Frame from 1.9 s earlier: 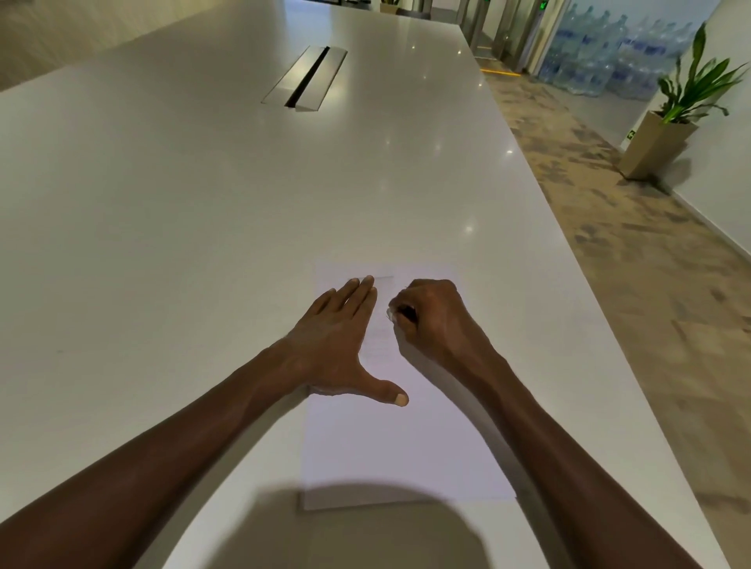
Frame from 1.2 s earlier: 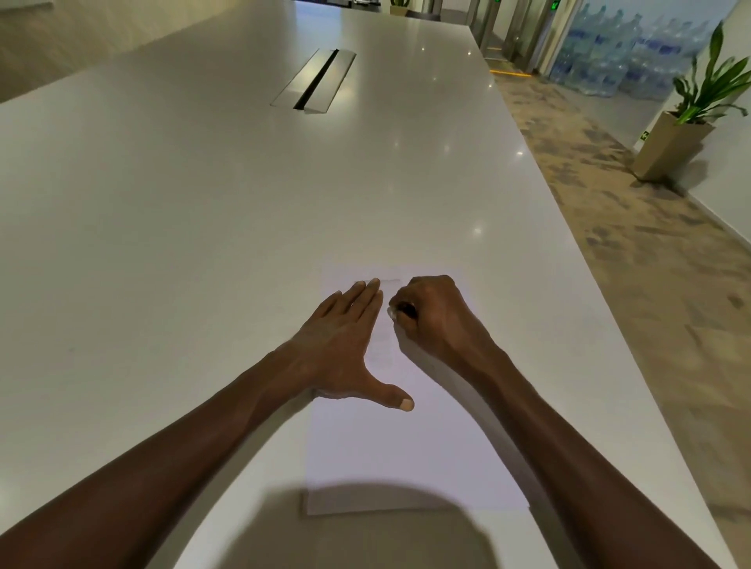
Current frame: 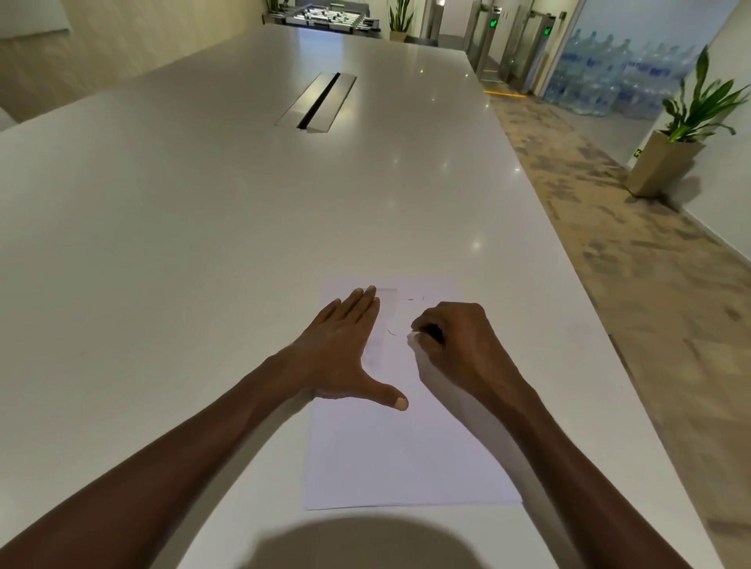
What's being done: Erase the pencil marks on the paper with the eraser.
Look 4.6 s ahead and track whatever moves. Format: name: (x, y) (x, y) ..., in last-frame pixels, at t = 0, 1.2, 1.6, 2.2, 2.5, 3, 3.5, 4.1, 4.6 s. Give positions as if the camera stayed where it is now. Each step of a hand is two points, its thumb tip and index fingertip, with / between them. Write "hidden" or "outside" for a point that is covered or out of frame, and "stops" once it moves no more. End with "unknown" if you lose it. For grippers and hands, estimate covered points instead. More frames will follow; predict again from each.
small white eraser: (412, 338) (384, 353) (380, 317) (372, 328) (372, 340) (368, 320) (364, 359) (365, 372) (364, 332)
left hand: (407, 401)/(376, 292) (383, 408)/(355, 297) stops
right hand: (425, 333)/(423, 345) (398, 349)/(396, 362) (392, 312)/(390, 325) (388, 326)/(390, 337) (391, 335)/(395, 348) (381, 315)/(383, 326) (382, 356)/(381, 373) (381, 368)/(382, 385) (377, 325)/(383, 339)

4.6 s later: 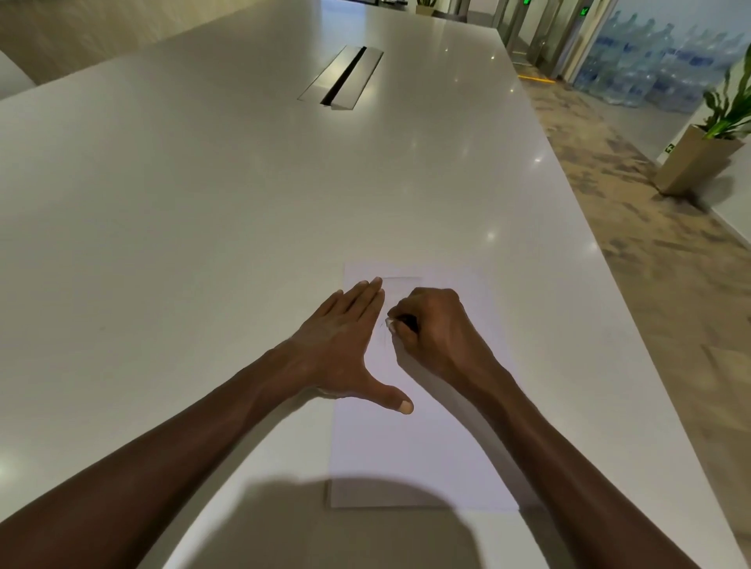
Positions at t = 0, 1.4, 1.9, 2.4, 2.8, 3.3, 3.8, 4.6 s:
small white eraser: (390, 324) (399, 330) (430, 337) (432, 322) (423, 306) (421, 299) (417, 275) (414, 280)
left hand: (410, 404)/(381, 285) (409, 407)/(374, 282) (413, 406)/(375, 281) (435, 346)/(400, 268) stops
right hand: (404, 318)/(408, 332) (416, 325)/(417, 337) (437, 337)/(435, 344) (437, 320)/(432, 322) (435, 305)/(428, 316) (436, 296)/(435, 307) (424, 270)/(426, 280) (422, 273)/(423, 285)

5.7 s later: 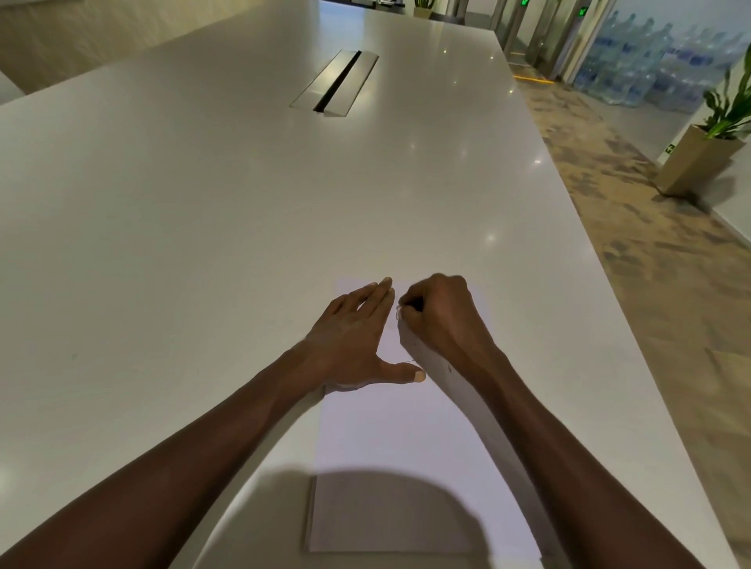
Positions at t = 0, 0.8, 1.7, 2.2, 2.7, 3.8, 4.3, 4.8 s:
small white eraser: (400, 310) (399, 292) (416, 326) (397, 316) (398, 326) (386, 291) (384, 319) (382, 335)
left hand: (421, 370)/(391, 282) (421, 370)/(387, 283) (410, 377)/(374, 282) (407, 376)/(372, 278) (407, 376)/(373, 280) (407, 375)/(373, 278) (405, 375)/(373, 279) (401, 380)/(375, 279)
right hand: (414, 305)/(410, 313) (411, 288)/(407, 293) (423, 325)/(417, 321) (407, 316)/(403, 332) (415, 325)/(413, 336) (399, 290)/(405, 299) (401, 315)/(409, 327) (399, 335)/(405, 342)

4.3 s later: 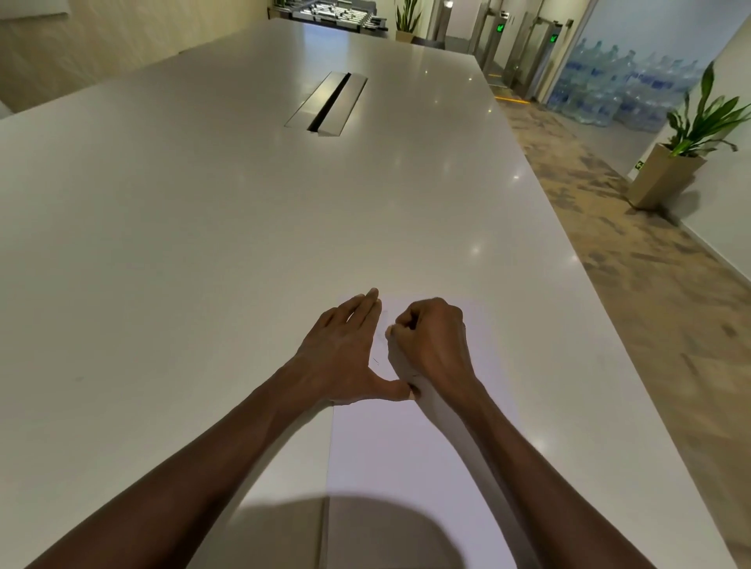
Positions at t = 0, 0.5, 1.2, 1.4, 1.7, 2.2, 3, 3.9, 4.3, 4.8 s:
small white eraser: (388, 333) (387, 350) (391, 347) (394, 348) (396, 344) (386, 341) (384, 327) (378, 310) (375, 334) (377, 343)
left hand: (413, 389)/(376, 295) (410, 393)/(378, 294) (411, 392)/(377, 294) (405, 388)/(370, 293) (402, 389)/(368, 293) (401, 394)/(366, 293) (401, 396)/(367, 294) (403, 394)/(366, 292) (401, 394)/(364, 291) (401, 395)/(360, 289)
right hand: (405, 330)/(413, 341) (404, 349)/(410, 356) (405, 348)/(411, 355) (400, 348)/(400, 350) (399, 345)/(397, 335) (395, 337)/(403, 356) (392, 324)/(394, 337) (383, 306)/(390, 313) (386, 329)/(390, 342) (390, 340)/(387, 352)

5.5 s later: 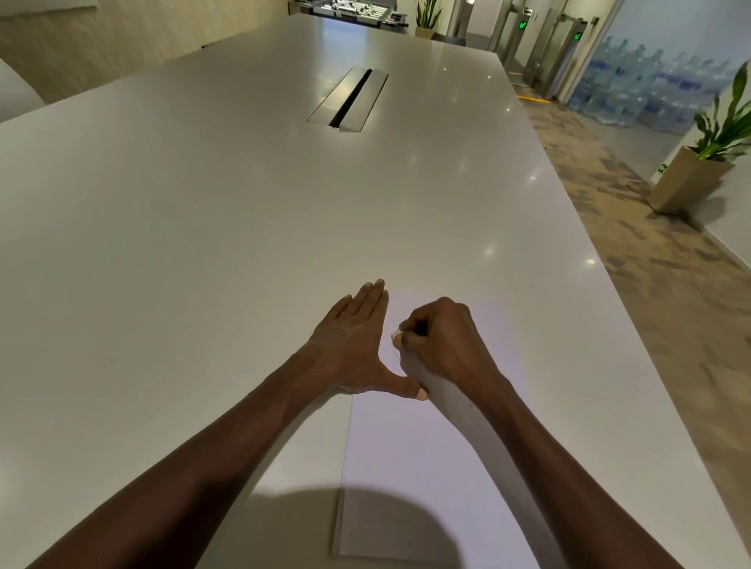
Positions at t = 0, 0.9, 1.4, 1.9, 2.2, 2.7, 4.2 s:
small white eraser: (397, 338) (421, 367) (403, 370) (399, 392) (394, 344) (410, 353) (454, 372)
left hand: (423, 392)/(384, 287) (425, 404)/(389, 294) (411, 429)/(384, 304) (407, 425)/(380, 304) (411, 426)/(381, 304) (415, 425)/(379, 302) (417, 418)/(379, 300)
right hand: (405, 332)/(404, 341) (431, 362)/(426, 374) (410, 364)/(403, 368) (411, 389)/(405, 405) (405, 339)/(396, 349) (429, 358)/(427, 372) (461, 372)/(458, 376)

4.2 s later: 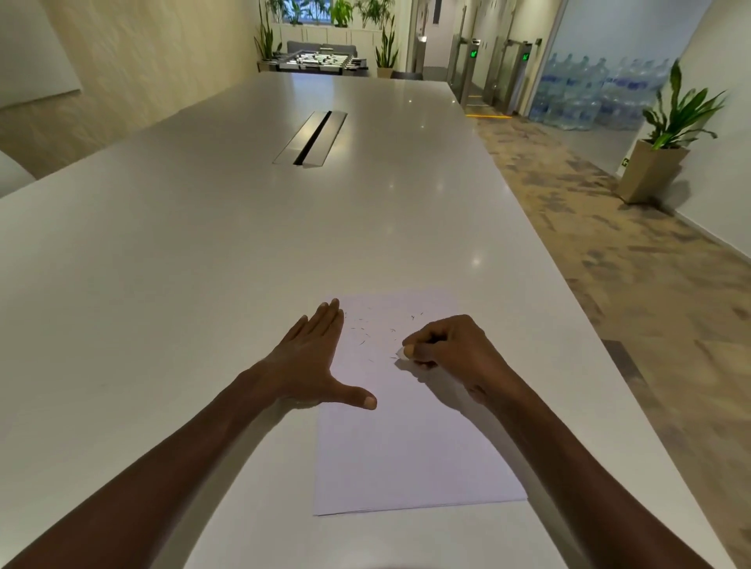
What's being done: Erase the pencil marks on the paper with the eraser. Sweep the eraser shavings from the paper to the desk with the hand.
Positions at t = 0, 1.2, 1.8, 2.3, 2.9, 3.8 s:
small white eraser: (402, 353) (407, 345) (422, 322) (440, 354) (544, 425) (553, 431)
left hand: (375, 398)/(339, 304) (402, 339)/(389, 357) (385, 329)/(391, 338) (382, 335)/(379, 337) (393, 341)/(394, 342) (349, 303)/(348, 314)
right hand: (413, 354)/(411, 358) (417, 340)/(409, 336) (425, 318)/(423, 317) (441, 351)/(441, 356) (543, 419)/(546, 431) (451, 514)/(475, 480)

